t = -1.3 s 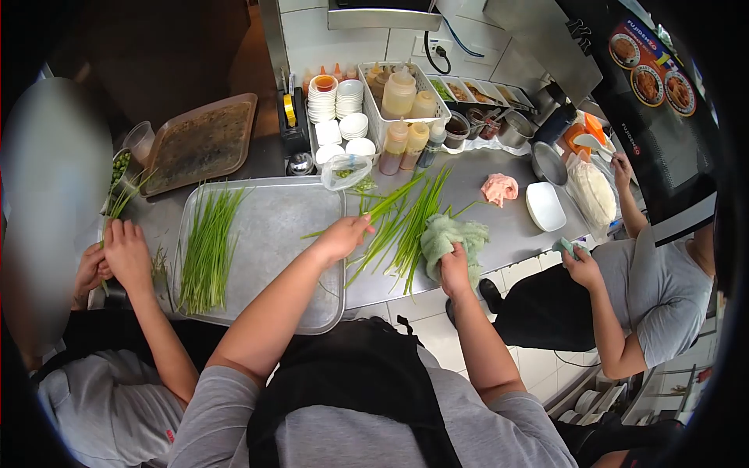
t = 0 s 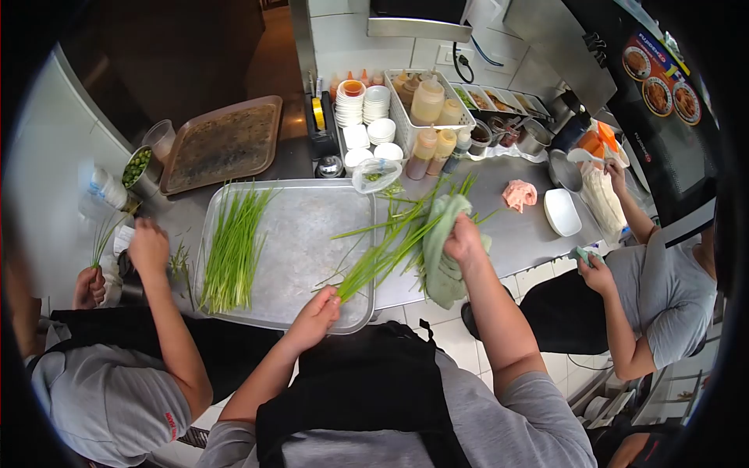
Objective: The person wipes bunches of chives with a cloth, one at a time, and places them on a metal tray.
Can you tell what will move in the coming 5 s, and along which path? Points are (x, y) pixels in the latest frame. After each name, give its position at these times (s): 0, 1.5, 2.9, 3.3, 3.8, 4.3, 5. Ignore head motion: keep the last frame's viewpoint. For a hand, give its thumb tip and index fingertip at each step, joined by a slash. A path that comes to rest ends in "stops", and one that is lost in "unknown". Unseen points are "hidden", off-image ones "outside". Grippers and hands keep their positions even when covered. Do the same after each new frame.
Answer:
green cloth: (445, 252) (438, 247) (433, 249) (449, 248) (447, 258) (445, 257) (423, 255)
bunch of chives: (386, 255) (337, 223) (379, 221) (362, 229) (405, 215) (372, 209) (365, 205)
left hand: (338, 295)/(341, 300) (321, 282)/(326, 287) (371, 248)/(372, 246) (361, 250)/(364, 260) (399, 251)/(397, 234) (391, 219)/(404, 227) (382, 202)/(399, 207)
right hand: (452, 202)/(441, 202) (467, 198)/(437, 203) (452, 199)/(429, 203) (480, 203)/(457, 199) (404, 235)/(392, 230) (391, 244)/(384, 243) (410, 229)/(393, 222)

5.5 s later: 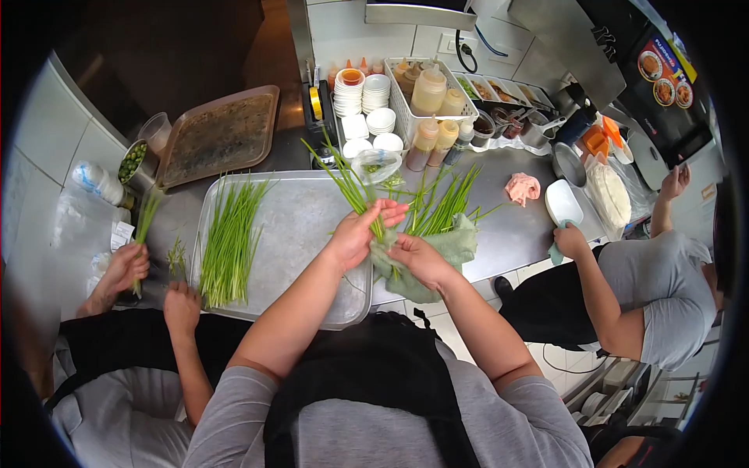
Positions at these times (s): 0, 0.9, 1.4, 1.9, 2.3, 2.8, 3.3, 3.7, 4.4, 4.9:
green cloth: (435, 255) (422, 255) (428, 251) (441, 254) (432, 252) (428, 255) (428, 256) (438, 248) (472, 245) (447, 258)
bunch of chives: (353, 193) (362, 213) (404, 211) (418, 224) (378, 253) (182, 179) (178, 217) (120, 231) stops
thin chive stalk: hidden hidden hidden hidden hidden hidden hidden hidden (419, 212) (422, 259)
left hand: (378, 197)/(397, 205) (376, 216)/(385, 209) (395, 233)/(397, 231) (392, 253)/(390, 246) (353, 280)/(353, 280) (202, 219)/(197, 216) (183, 245)/(178, 241) (235, 218)/(228, 202) (388, 214)/(385, 207) (398, 259)/(395, 252)
right hand: (384, 245)/(377, 248) (436, 231)/(412, 226) (417, 240)/(408, 233) (407, 231)/(399, 231) (443, 199)/(429, 201) (446, 209)/(431, 212) (447, 211)/(432, 216) (484, 211)/(447, 207) (480, 246)/(469, 230) (433, 231)/(429, 226)

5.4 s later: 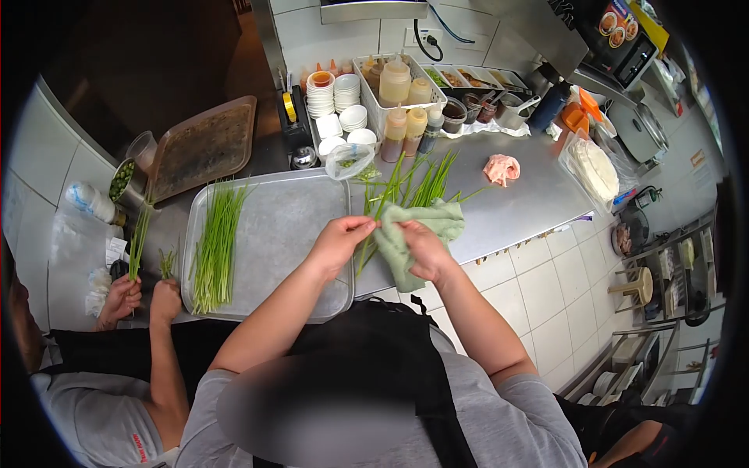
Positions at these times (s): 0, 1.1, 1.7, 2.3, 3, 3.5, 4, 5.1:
green cloth: (415, 238) (423, 235) (501, 191) (472, 221) (448, 225) (437, 232) (432, 231) (439, 225)
thin chive stalk: (384, 205) (163, 258) (175, 237) hidden hidden hidden hidden hidden
bunch of chives: hidden hidden (409, 206) (421, 200) (412, 203) (410, 198) (403, 196) (418, 192)
left hand: (374, 222)/(379, 219) (163, 259)/(165, 255) (354, 213)/(355, 207) (392, 223)/(385, 223) (379, 224)/(376, 227) (378, 220)/(380, 228) (374, 233)/(369, 231) (388, 229)/(387, 218)
right hand: (398, 220)/(387, 217) (440, 197)/(423, 194) (550, 167)/(529, 154) (483, 224)/(471, 219) (439, 226)/(425, 226) (406, 233)/(395, 236) (394, 213)/(389, 210) (400, 214)/(393, 214)

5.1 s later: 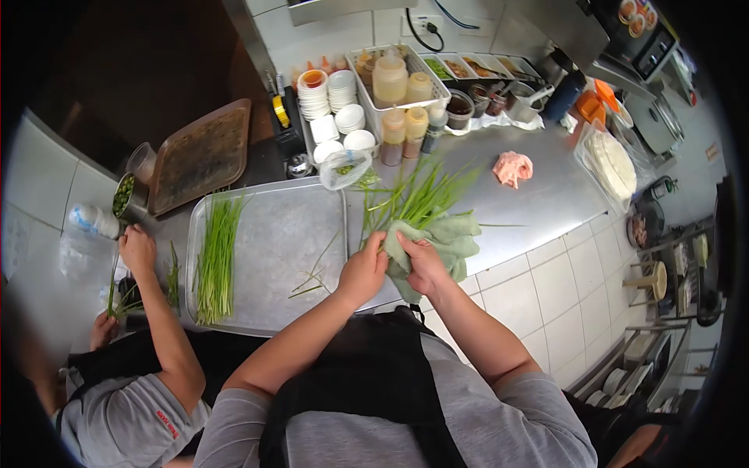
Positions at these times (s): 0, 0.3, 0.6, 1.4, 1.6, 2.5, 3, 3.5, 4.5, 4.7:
green cloth: (440, 243) (440, 249) (434, 247) (421, 246) (429, 250) (423, 250) (406, 252) (424, 253) (420, 254) (417, 255)
bunch of chives: (415, 208) (407, 221) (373, 247) (376, 206) (396, 214) (368, 250) (352, 206) (397, 211) (329, 179) (330, 182)
left hand: (385, 248)/(384, 235) (367, 264)/(365, 251) (330, 292)/(330, 281) (340, 253)/(340, 236) (365, 254)/(366, 238) (327, 305)/(328, 295) (352, 252)/(360, 241) (376, 224)/(376, 221) (346, 186)/(362, 189) (351, 196)/(368, 193)
right hand: (397, 232)/(390, 231) (403, 220)/(396, 220) (402, 210)/(397, 212) (394, 231)/(390, 231) (394, 244)/(393, 235) (408, 218)/(402, 213) (379, 244)/(371, 243) (386, 235)/(378, 231) stops

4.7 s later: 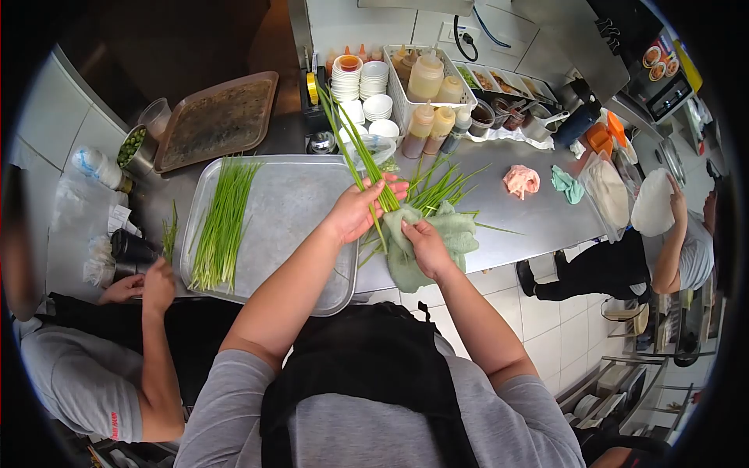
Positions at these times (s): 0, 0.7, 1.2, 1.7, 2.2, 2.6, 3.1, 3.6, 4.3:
bunch of chives: (363, 158) (321, 154) (321, 142) (391, 163) (381, 157) (396, 152) (380, 162) (332, 142) (277, 125)
left hand: (381, 175)/(396, 175) (344, 157)/(354, 155) (348, 154)/(353, 147) (406, 183)/(415, 179) (388, 169)/(396, 168) (408, 187)/(416, 180) (404, 187)/(406, 179) (354, 149)/(369, 155) (298, 121)/(311, 116)
right hand: (404, 215)/(394, 219) (430, 211)/(412, 213) (459, 216)/(443, 200) (407, 220)/(406, 200) (405, 222)/(399, 217) (401, 213)/(393, 208) (402, 216)/(395, 210) (396, 222)/(388, 218) (417, 216)/(412, 208)

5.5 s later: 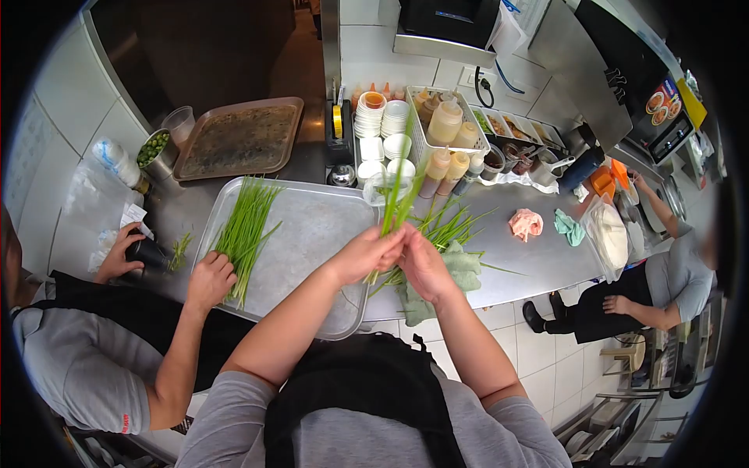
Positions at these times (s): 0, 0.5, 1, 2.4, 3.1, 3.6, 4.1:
green cloth: (447, 278) (447, 278) (447, 278) (524, 258) (499, 273) (501, 277) (495, 279)
bunch of chives: (396, 205) (416, 223) (248, 154) (223, 194) stops
bunch of chives: (445, 228) (445, 228) (445, 228) (445, 228) (445, 228) (494, 237) (483, 239)
left hand: (399, 227)/(402, 236) (391, 284)/(394, 286) (257, 191)/(255, 192) (408, 265)/(402, 256) (399, 255)/(394, 251) (413, 262)/(407, 256) (421, 249)/(415, 257)
right hand: (415, 227)/(390, 229) (410, 216)/(398, 222) (433, 229)/(423, 221) (553, 265)/(546, 253) (523, 275)/(521, 266) (509, 281)/(512, 265) (497, 273)/(493, 261)

